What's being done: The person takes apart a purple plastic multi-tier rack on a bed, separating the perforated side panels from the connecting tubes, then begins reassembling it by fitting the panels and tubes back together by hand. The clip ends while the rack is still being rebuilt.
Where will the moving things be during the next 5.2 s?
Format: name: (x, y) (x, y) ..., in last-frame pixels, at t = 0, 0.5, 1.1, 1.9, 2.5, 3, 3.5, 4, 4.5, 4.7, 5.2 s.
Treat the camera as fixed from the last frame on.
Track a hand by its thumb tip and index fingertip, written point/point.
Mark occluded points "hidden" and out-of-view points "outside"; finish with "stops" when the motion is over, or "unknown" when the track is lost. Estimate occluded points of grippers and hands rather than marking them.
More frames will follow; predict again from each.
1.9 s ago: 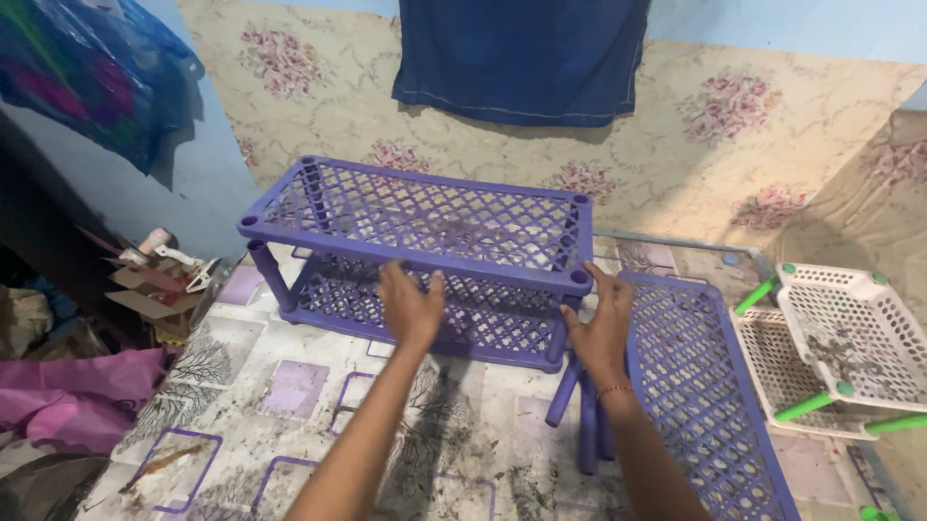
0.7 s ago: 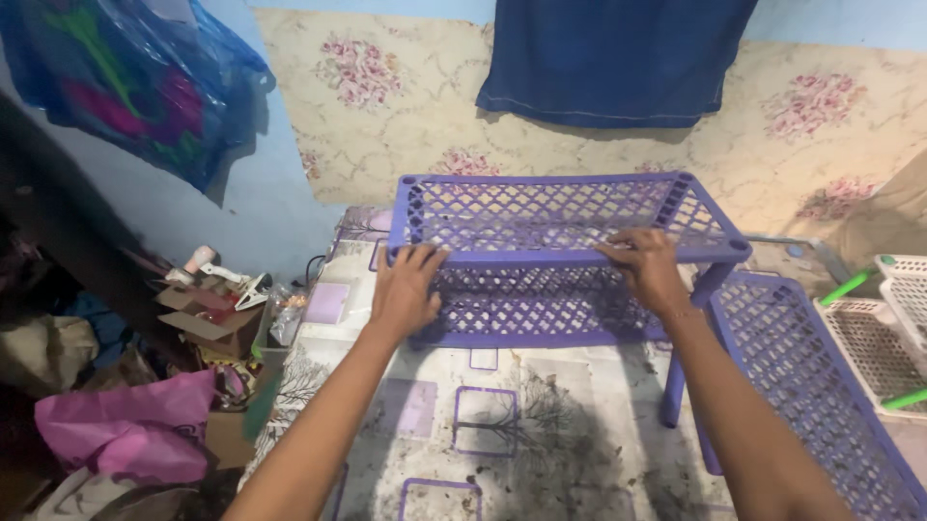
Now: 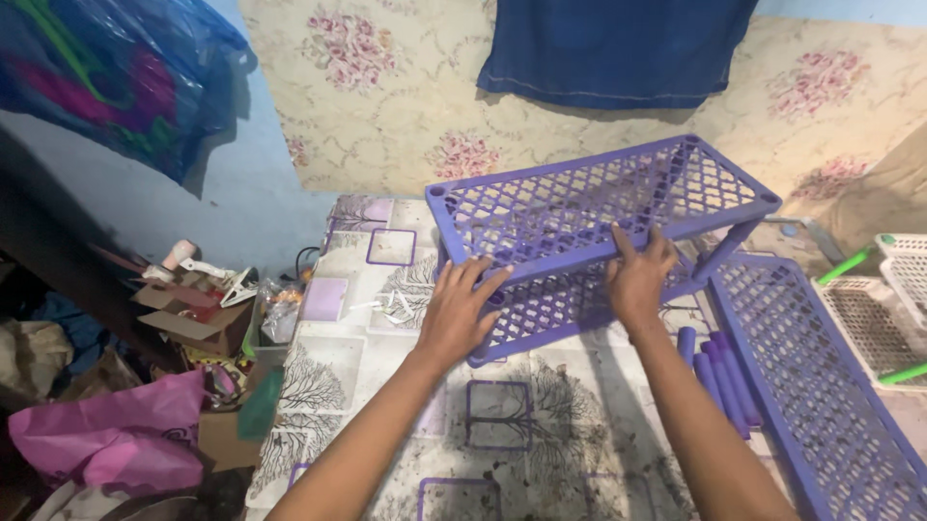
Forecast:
left hand: (498, 318)/(509, 269) (538, 326)/(493, 264) (528, 319)/(512, 301) (535, 321)/(514, 288) (536, 318)/(520, 296) (531, 320)/(522, 297) (504, 305)/(493, 270) (483, 245)/(456, 209) (484, 246)/(458, 206) (487, 244)/(457, 202) (491, 240)/(460, 207)
right hand: (616, 263)/(613, 227) (633, 269)/(636, 222) (512, 320)/(499, 281) (529, 301)/(514, 262) (535, 310)/(519, 271) (530, 318)/(516, 280) (506, 272)/(514, 242) (479, 253)/(454, 192) (475, 246)/(452, 189) stops

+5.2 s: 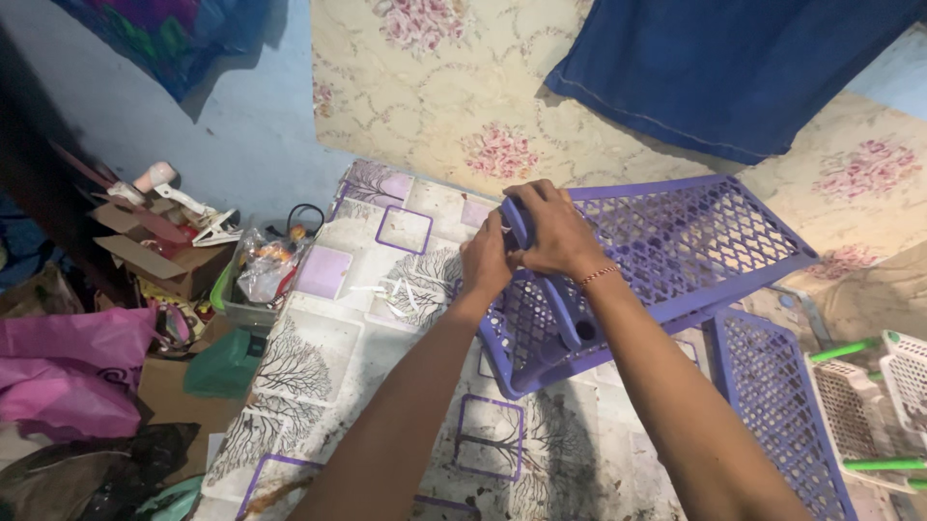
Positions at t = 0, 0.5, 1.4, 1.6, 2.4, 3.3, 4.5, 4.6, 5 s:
purple two-tier plastic rack: (640, 275) (641, 277) (642, 279) (640, 280) (649, 288) (611, 285) (599, 275) stops
left hand: (521, 253)/(498, 211) (505, 244)/(499, 211) (510, 253)/(504, 229) (509, 255)/(504, 229) (510, 261)/(528, 214) (499, 320)/(513, 294) (505, 291)/(526, 261) (503, 297)/(524, 264) (507, 299)/(522, 265)
right hand: (517, 259)/(509, 191) (526, 252)/(514, 188) (521, 264)/(514, 201) (519, 266)/(511, 208) (597, 264)/(619, 233) (658, 334)/(664, 300) (769, 348)/(774, 308) (794, 360)/(799, 326) (682, 440)/(681, 430)

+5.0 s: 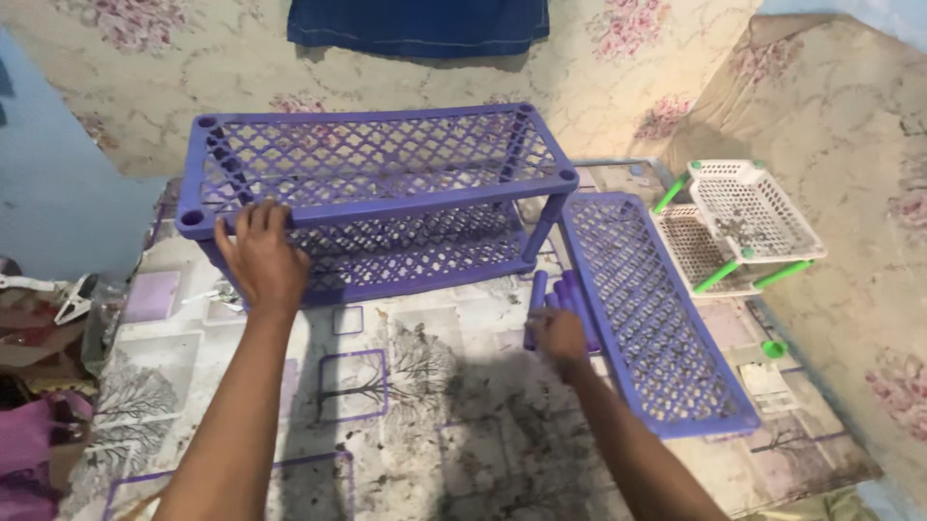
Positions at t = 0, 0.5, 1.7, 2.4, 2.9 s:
purple plastic tube: (536, 307) (536, 303) (593, 117) (587, 125) (585, 126)
left hand: (292, 249)/(286, 212) (297, 250)/(285, 209) (561, 196)/(556, 166) (553, 193)/(557, 170) (551, 192)/(556, 168)
right hand: (531, 319)/(532, 311) (523, 330)/(543, 316) (574, 156)/(582, 144) (595, 106)/(584, 73) (593, 107)/(586, 85)

